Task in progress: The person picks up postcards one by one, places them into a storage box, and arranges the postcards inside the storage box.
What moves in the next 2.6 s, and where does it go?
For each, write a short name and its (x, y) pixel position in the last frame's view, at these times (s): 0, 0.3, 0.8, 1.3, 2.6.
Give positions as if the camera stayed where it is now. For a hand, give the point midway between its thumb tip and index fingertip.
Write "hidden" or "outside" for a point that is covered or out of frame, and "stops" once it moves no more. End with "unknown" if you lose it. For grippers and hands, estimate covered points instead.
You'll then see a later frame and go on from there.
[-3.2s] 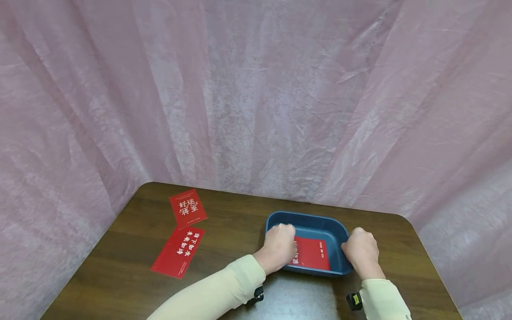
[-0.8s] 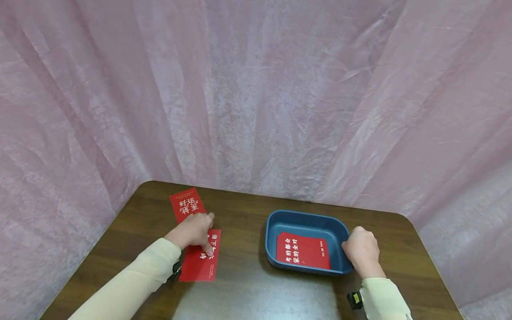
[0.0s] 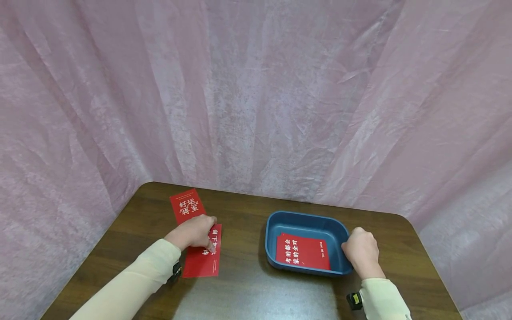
red postcard reading 当下如水 未来如诗: (203, 251) (202, 248) (202, 244) (211, 237) (227, 197)
left hand: (215, 236) (212, 232) (208, 223) (212, 214) (216, 184)

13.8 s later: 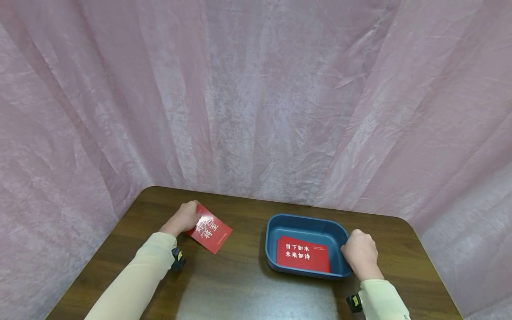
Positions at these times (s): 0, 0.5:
red postcard reading 好运将至: (207, 228) (216, 221)
left hand: (199, 210) (208, 199)

